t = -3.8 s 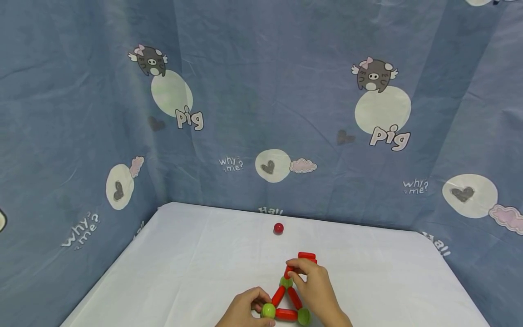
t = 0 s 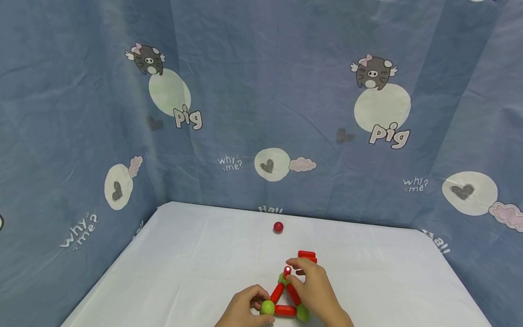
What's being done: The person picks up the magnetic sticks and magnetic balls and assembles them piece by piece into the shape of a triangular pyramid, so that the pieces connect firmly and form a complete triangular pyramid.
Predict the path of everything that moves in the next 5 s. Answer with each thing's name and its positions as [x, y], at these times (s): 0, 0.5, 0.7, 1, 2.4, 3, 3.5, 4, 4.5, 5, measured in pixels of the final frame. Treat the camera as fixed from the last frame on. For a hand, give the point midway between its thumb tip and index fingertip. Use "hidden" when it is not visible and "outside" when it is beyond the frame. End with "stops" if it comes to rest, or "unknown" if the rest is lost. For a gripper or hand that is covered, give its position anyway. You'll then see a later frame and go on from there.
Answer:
right hand: [278, 269] [308, 260] [315, 261] [318, 262] [312, 262] [306, 259] [305, 260] [303, 258] [304, 255] [304, 250]

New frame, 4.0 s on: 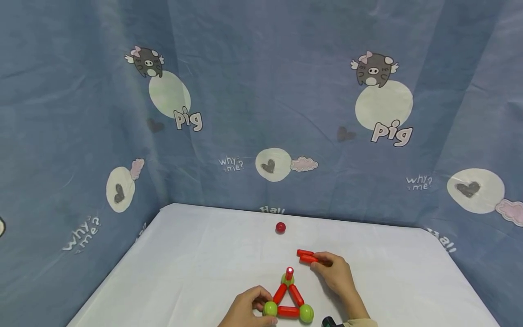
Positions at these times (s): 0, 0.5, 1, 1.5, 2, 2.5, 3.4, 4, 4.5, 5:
triangle frame of red sticks and green balls: [288, 301] [288, 300] [287, 299] [280, 290] [279, 289] stops
red magnetic stick: [289, 273] [289, 273] [289, 273] [280, 263] [279, 262] stops
red magnetic stick: [309, 259] [309, 257] [309, 254] [310, 248] [307, 250] [302, 259] [296, 270] [294, 276] [294, 280] [295, 281]
left hand: [268, 308] [267, 307] [267, 306] [263, 298] [262, 297] stops
right hand: [306, 259] [306, 255] [306, 250] [308, 244] [303, 246] [296, 255] [287, 268] [285, 274] [283, 278] [284, 279]

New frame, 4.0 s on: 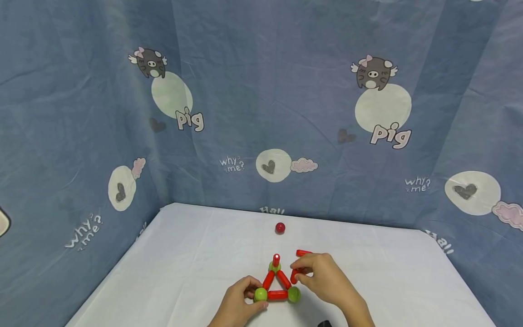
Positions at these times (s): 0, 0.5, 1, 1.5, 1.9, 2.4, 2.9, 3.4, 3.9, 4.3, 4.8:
right hand: [285, 273] [283, 277] [284, 278] [283, 280] [282, 279] [292, 269] [332, 253] [337, 258] [329, 261] [321, 260] [312, 258]

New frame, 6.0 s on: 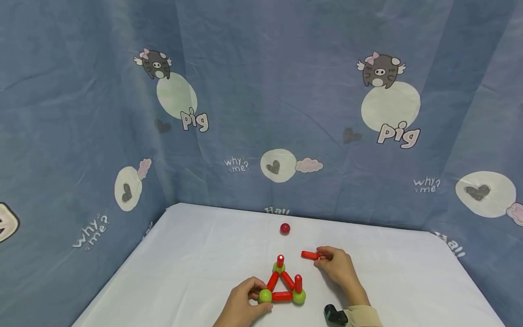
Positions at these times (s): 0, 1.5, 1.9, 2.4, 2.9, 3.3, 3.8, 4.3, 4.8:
red magnetic stick: [310, 255] [308, 255] [307, 251] [308, 246] [304, 244] [296, 246] [288, 253] [280, 262] [276, 268]
right hand: [308, 255] [305, 254] [304, 250] [304, 242] [300, 239] [293, 241] [284, 247] [274, 256] [269, 262]

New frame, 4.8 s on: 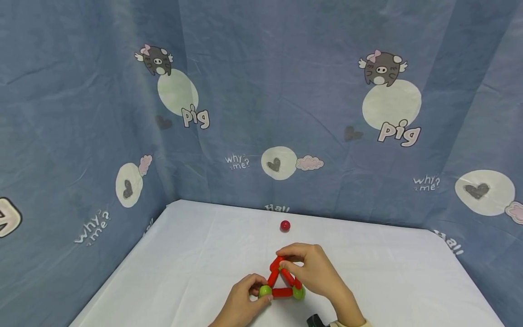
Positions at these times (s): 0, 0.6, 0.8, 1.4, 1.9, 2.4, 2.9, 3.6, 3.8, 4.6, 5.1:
red magnetic stick: [276, 264] [272, 270] [272, 272] [271, 275] [271, 277] [271, 279] stops
right hand: [270, 258] [265, 265] [265, 266] [264, 270] [264, 273] [263, 275] [262, 277] [262, 278] [263, 277] [262, 279] [265, 271]

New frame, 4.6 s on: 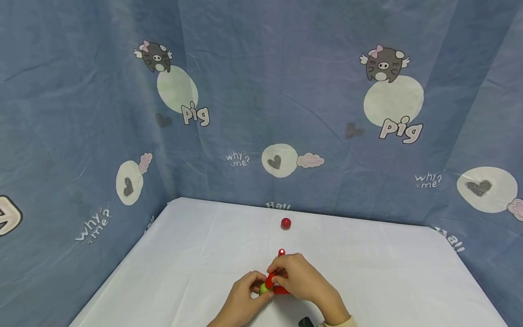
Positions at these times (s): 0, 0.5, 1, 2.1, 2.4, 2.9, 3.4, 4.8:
right hand: [263, 276] [265, 269] [292, 265] [286, 276] [285, 276] [284, 277] [283, 278] [281, 256]

